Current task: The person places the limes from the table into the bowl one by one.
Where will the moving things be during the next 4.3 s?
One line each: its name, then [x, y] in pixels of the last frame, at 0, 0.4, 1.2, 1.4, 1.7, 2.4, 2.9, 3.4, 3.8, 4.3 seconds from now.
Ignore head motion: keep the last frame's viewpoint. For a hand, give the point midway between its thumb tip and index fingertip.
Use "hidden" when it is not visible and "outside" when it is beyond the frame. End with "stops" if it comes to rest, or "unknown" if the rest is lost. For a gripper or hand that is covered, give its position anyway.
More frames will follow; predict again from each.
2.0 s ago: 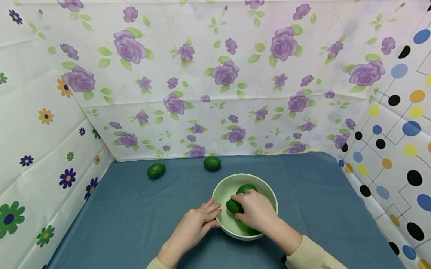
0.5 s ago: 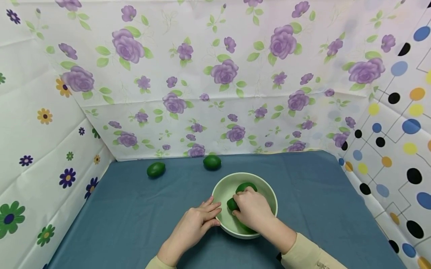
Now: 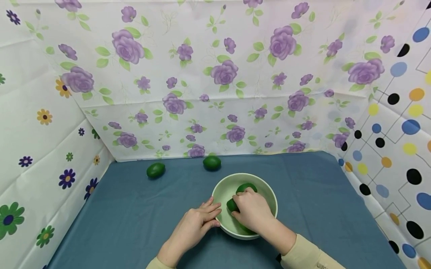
left hand: [219, 214] [220, 215] [219, 215] [219, 214] [219, 213] [204, 197] [200, 173] [205, 163] [207, 161] [209, 160]
right hand: [230, 206] [229, 203] [260, 215] [263, 218] stops

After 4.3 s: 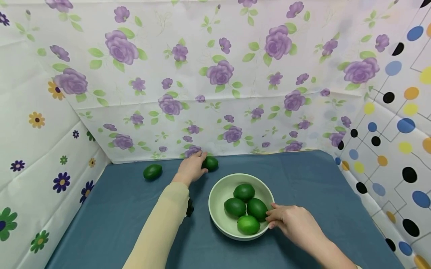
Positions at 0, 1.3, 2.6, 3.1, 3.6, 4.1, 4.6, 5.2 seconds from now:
dark green lime: [210, 164] [211, 166] [208, 166] [205, 168] [202, 175] [205, 186] [210, 195] [214, 200]
left hand: [206, 160] [211, 163] [208, 164] [205, 165] [202, 173] [205, 184] [210, 193] [215, 198]

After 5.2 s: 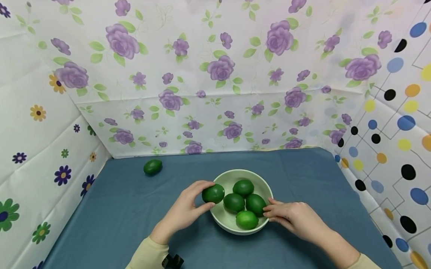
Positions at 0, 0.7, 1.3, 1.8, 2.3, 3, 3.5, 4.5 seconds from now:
dark green lime: [213, 194] [219, 201] [221, 205] [226, 209] [229, 216] stops
left hand: [214, 193] [221, 199] [224, 204] [227, 207] [228, 211] [226, 213] [209, 188] [157, 164]

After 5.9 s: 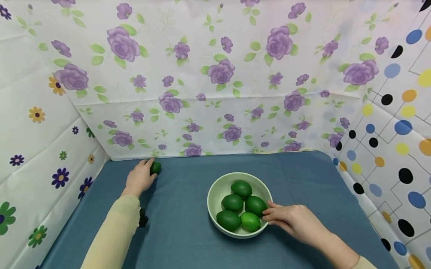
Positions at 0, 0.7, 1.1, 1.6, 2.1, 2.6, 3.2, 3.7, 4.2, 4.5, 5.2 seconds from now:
dark green lime: [154, 168] [154, 169] [155, 168] [164, 169] [179, 173] [198, 175] [218, 182] [227, 187] stops
left hand: [155, 165] [155, 166] [156, 164] [166, 165] [180, 169] [200, 171] [220, 178] [229, 182] stops

